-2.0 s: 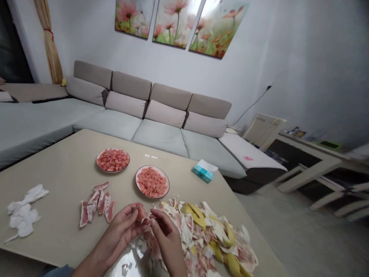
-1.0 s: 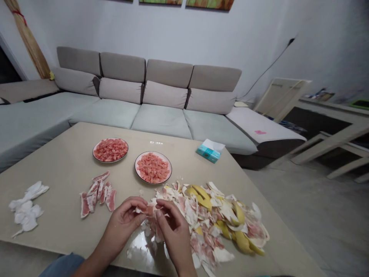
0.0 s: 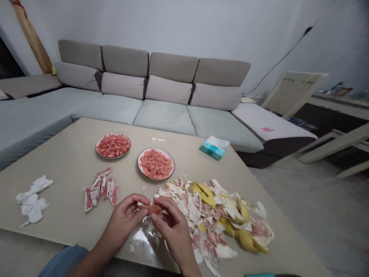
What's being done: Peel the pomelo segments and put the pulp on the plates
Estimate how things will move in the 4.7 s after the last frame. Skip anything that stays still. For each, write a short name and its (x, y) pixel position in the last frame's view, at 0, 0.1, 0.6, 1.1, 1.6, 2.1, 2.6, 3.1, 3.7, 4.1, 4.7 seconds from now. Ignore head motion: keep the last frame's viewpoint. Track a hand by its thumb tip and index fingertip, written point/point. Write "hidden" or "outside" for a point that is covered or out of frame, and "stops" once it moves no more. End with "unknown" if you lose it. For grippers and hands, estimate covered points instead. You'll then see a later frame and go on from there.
left hand: (147, 209)/(147, 204) (148, 209)/(147, 204) (146, 205)/(146, 202) (146, 207)/(144, 203) (148, 208)/(150, 208) (146, 209)/(148, 211) (145, 212)/(147, 214) (146, 209)/(146, 208) (144, 207)/(147, 208) (143, 207)/(147, 208) (145, 209)/(144, 214)
right hand: (153, 213)/(153, 202) (154, 212)/(152, 205) (161, 210)/(156, 204) (161, 206)/(157, 206) (154, 213)/(152, 207) (150, 211)/(149, 207) (153, 209)/(151, 204) (154, 209)/(151, 204) (151, 211)/(149, 206) (150, 210)/(150, 206) (152, 207)/(152, 203)

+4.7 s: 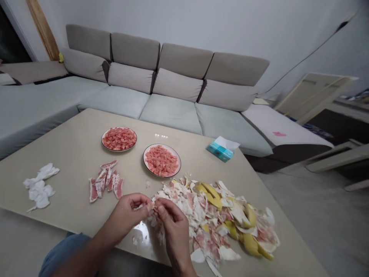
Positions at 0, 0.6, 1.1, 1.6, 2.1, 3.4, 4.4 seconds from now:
pink pomelo segment: (155, 208) (158, 204) (163, 207) (158, 207) (156, 201) (157, 209) (158, 206)
left hand: (152, 206)/(151, 210) (154, 207)/(156, 207) (145, 194)/(138, 208) (156, 204)/(156, 204) (155, 200)/(153, 199) (158, 213)/(158, 207) (150, 205)/(159, 203)
right hand: (159, 204)/(159, 200) (160, 205)/(160, 198) (161, 210)/(164, 196) (159, 213)/(159, 200) (163, 214)/(158, 212) (160, 210)/(158, 211) (164, 211)/(159, 212)

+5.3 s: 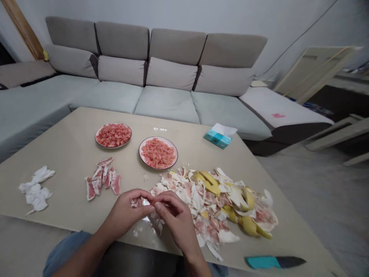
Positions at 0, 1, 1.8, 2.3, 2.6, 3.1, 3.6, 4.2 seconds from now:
pink pomelo segment: (152, 202) (149, 199) (140, 191) (144, 192) (144, 193) (138, 192) (141, 192) (135, 196)
left hand: (154, 206)/(153, 200) (153, 198)/(151, 195) (143, 189)/(143, 190) (147, 190)/(145, 191) (149, 193)/(146, 192) (144, 186)/(143, 185) (144, 189)/(145, 187) (140, 186)/(144, 182)
right hand: (156, 203)/(154, 204) (151, 202)/(152, 200) (164, 168)/(163, 167) (147, 190)/(145, 191) (148, 191)/(147, 193) (149, 190)/(148, 190) (147, 193)/(148, 191) (151, 193)/(149, 189)

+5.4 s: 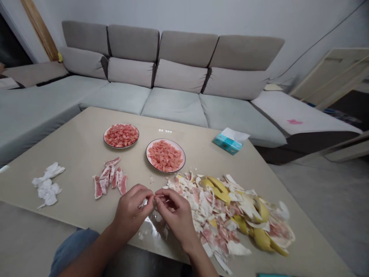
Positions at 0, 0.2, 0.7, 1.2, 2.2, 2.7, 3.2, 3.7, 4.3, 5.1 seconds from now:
pink pomelo segment: (146, 201) (142, 201) (146, 199) (145, 199) (153, 195) (148, 201) (143, 195) (145, 204) (163, 201) (162, 200)
left hand: (150, 196)/(155, 199) (147, 195)/(153, 197) (154, 196)/(156, 201) (148, 183)/(153, 184) (153, 189)/(154, 188) (154, 191)/(160, 185) (146, 180)/(155, 182) (149, 183)/(160, 189) (161, 199)/(164, 201) (156, 188)/(161, 197)
right hand: (157, 198)/(155, 196) (157, 198)/(157, 198) (163, 195)/(162, 192) (170, 170)/(169, 170) (159, 188)/(156, 190) (156, 202)/(151, 190) (172, 156)/(171, 151) (152, 200)/(145, 194) (168, 196)/(162, 198) (171, 201)/(168, 194)

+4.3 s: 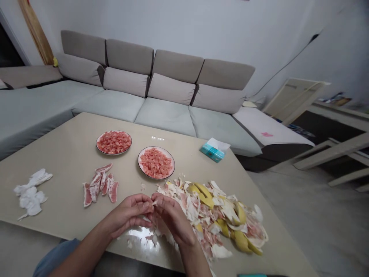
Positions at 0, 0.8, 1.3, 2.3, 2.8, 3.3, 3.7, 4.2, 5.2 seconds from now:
pink pomelo segment: (153, 205) (152, 204) (153, 209) (151, 208) (149, 202) (144, 196) (143, 197) (146, 203) (145, 200)
left hand: (151, 203)/(153, 205) (146, 193)/(151, 202) (152, 205)/(151, 204) (153, 207)/(153, 202) (148, 197)/(148, 195) (145, 193)/(147, 192) (144, 194)/(147, 188) (147, 200)/(146, 195) (148, 200)/(148, 196)
right hand: (157, 200)/(152, 202) (160, 205)/(158, 199) (151, 216)/(150, 204) (157, 210)/(154, 208) (161, 203)/(155, 200) (166, 202)/(161, 203) (168, 166)/(167, 164) (147, 205)/(149, 203) (151, 200)/(148, 200)

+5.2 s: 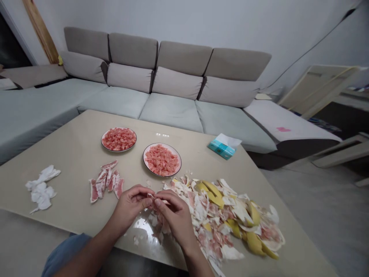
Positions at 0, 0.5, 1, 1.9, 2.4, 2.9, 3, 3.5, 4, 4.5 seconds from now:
pink pomelo segment: (151, 199) (153, 199) (148, 190) (151, 196) (153, 200) (158, 203) (158, 203) (157, 204) (155, 202) (155, 202)
left hand: (154, 199)/(154, 194) (151, 194)/(151, 188) (147, 188)/(147, 183) (148, 194)/(147, 191) (154, 197)/(151, 191) (157, 203)/(156, 197) (157, 204)/(156, 197) (156, 200)/(156, 199) (159, 201)/(159, 205) (156, 200)/(156, 206)
right hand: (157, 199)/(154, 199) (165, 193)/(159, 192) (163, 175)/(160, 171) (158, 196)/(156, 194) (158, 202)/(157, 198) (161, 202)/(159, 199) (161, 202)/(159, 198) (159, 201)/(159, 199) (158, 201)/(156, 200) (158, 200)/(156, 196)

